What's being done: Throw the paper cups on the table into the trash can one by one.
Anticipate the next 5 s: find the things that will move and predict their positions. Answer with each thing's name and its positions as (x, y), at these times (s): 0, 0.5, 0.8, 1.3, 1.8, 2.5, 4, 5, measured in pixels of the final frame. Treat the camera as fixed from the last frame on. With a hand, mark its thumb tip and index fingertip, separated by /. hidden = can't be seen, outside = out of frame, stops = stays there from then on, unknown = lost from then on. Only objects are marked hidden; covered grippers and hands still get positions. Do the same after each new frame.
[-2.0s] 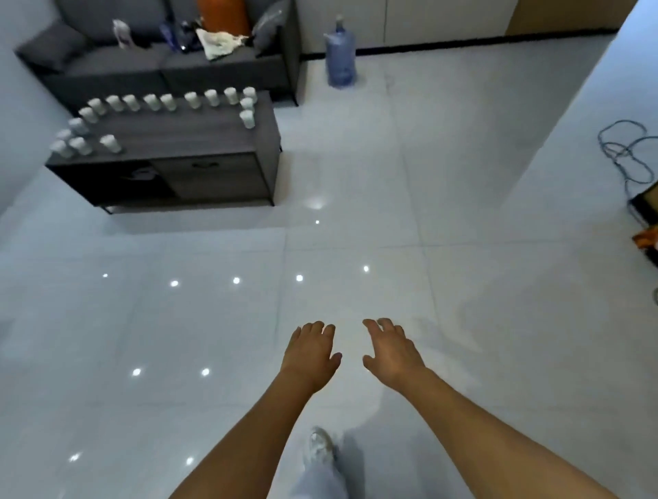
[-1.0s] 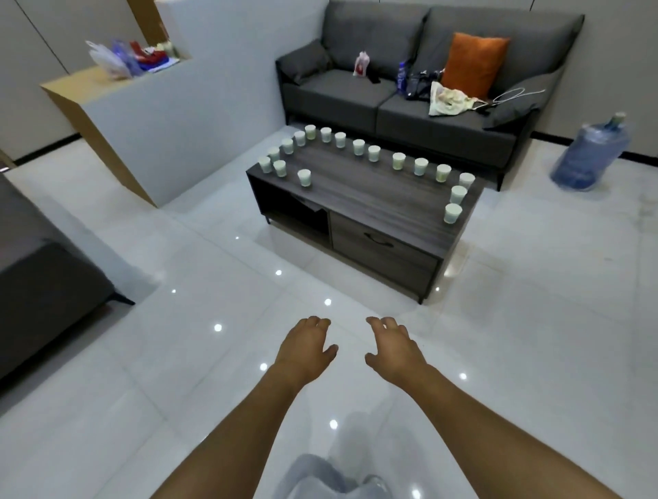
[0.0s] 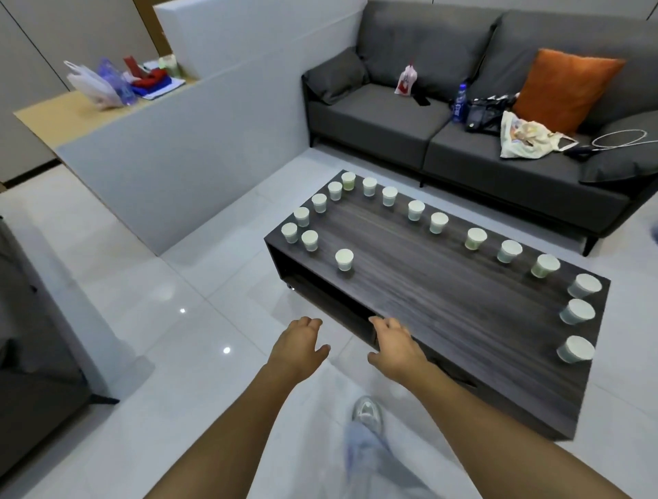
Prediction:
white paper cup: (311, 241) (311, 241) (311, 241) (311, 241) (311, 241) (336, 224) outside hidden
white paper cup: (344, 259) (344, 259) (344, 259) (344, 259) (344, 259) (351, 239) outside hidden
left hand: (329, 339)/(320, 314) (320, 242)/(312, 232) (311, 221)/(309, 212) (308, 212)/(311, 205) (315, 243)/(321, 230) (335, 226)/(349, 216) outside unknown
right hand: (371, 351)/(372, 316) (356, 249)/(358, 229) (343, 232)/(349, 219) (334, 229)/(347, 223) (333, 256)/(348, 246) (343, 236)/(359, 235) outside unknown

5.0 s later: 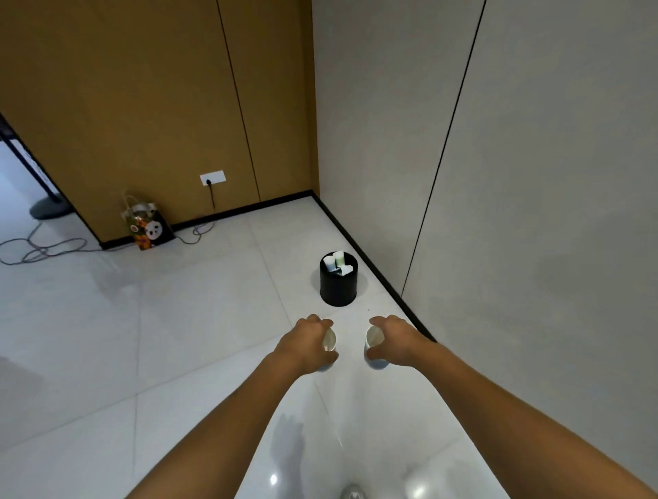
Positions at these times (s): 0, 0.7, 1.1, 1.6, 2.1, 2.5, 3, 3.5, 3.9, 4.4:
white paper cup: (327, 343) (316, 209) (324, 191) (325, 181) (328, 221) (331, 251) (332, 258) stops
white paper cup: (375, 345) (348, 209) (347, 189) (343, 176) (336, 218) (338, 247) (338, 252) stops
left hand: (338, 350)/(330, 317) (321, 212)/(317, 203) (328, 191)/(323, 187) (330, 180)/(319, 179) (331, 221)/(322, 220) (334, 252)/(326, 249) (337, 260)/(328, 256) (337, 263)/(329, 259) (337, 258)/(328, 253) (324, 222)/(316, 220)
right hand: (365, 351)/(371, 318) (341, 209)/(348, 200) (342, 188)/(346, 182) (341, 176)/(339, 174) (335, 219)/(334, 215) (337, 248)/(335, 245) (336, 254)/(336, 250) (335, 261)/(334, 256) (340, 257)/(337, 250) (332, 220)/(329, 215)

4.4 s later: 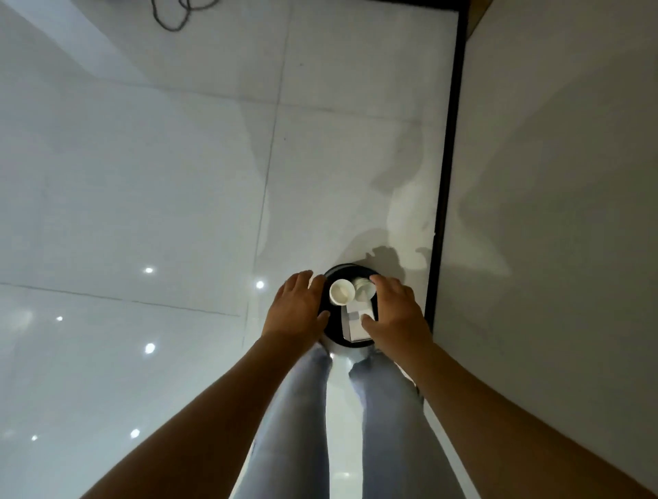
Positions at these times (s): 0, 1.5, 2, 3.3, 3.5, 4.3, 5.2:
left hand: (332, 308)/(324, 269) outside outside unknown
right hand: (360, 308)/(371, 270) outside outside outside outside outside outside

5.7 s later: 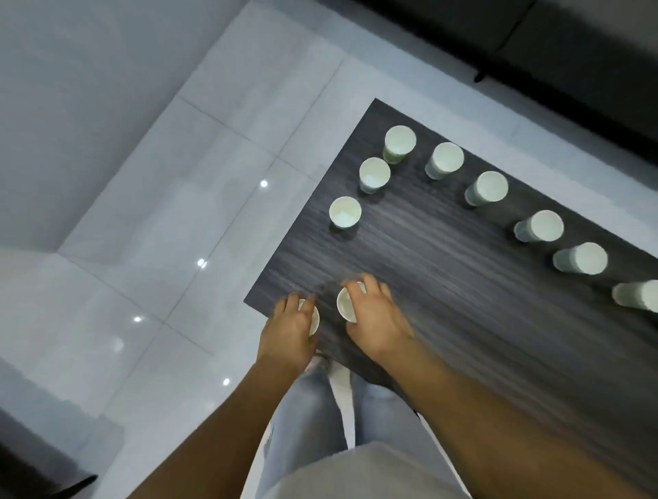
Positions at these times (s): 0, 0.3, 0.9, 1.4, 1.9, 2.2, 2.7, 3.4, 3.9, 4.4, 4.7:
white paper cup: (308, 318) (334, 344) outside outside outside outside hidden hidden hidden outside outside
white paper cup: (351, 303) (386, 350) outside outside outside outside hidden hidden hidden outside outside
left hand: (320, 329)/(313, 289) (335, 363)/(349, 312) outside outside outside outside unknown
right hand: (354, 317)/(343, 280) (382, 371)/(394, 327) outside outside outside outside unknown

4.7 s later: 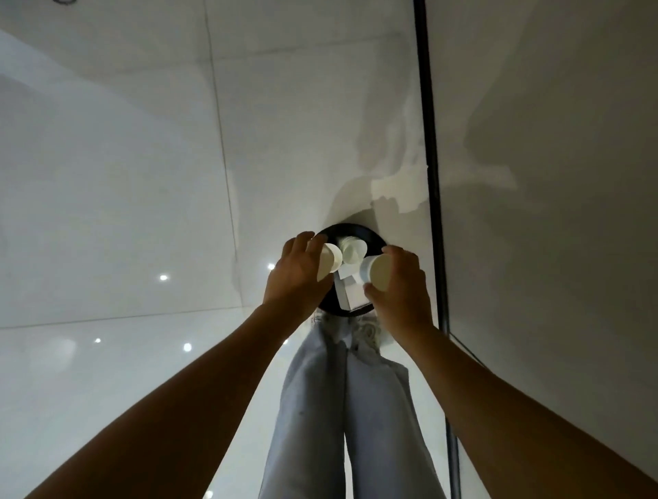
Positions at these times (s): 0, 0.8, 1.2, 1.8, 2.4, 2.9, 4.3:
white paper cup: (375, 271) (347, 251) (344, 253) (344, 253) hidden hidden hidden
left hand: (332, 273)/(322, 235) (339, 279)/(333, 250) (325, 293)/(315, 254) (223, 383)/(187, 331) outside outside outside
right hand: (364, 283)/(385, 247) (337, 261)/(354, 238) (343, 273)/(356, 244) (252, 384)/(232, 317) outside outside outside

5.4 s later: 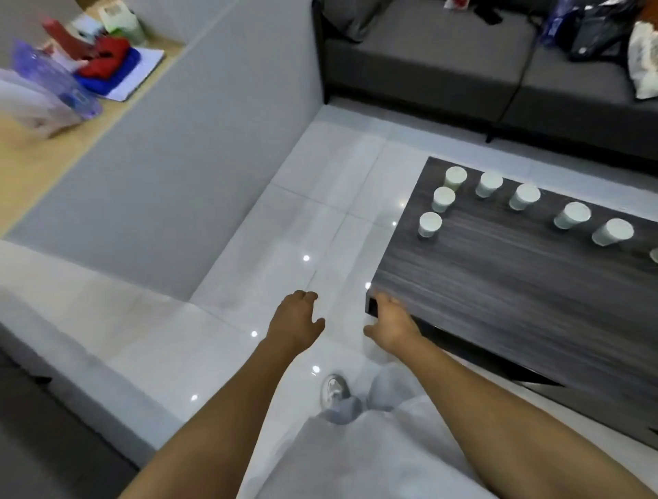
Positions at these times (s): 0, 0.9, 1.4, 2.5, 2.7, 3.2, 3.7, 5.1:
white paper cup: (430, 224) (430, 224) (430, 224) (427, 222) (424, 220) (417, 222) (342, 352) outside
white paper cup: (443, 199) (443, 199) (443, 199) (439, 204) (437, 199) (457, 203) (403, 330) outside
left hand: (323, 315)/(314, 290) (362, 173)/(369, 162) (400, 137)/(415, 134) (428, 199)/(450, 209) (428, 196)/(448, 207) (448, 196)/(465, 216) (391, 321)/(413, 359) outside
right hand: (367, 327)/(373, 294) (385, 200)/(405, 195) (400, 171)/(427, 178) (420, 213)/(441, 225) (419, 211)/(437, 224) (413, 210)/(430, 234) (340, 331)/(356, 380) outside

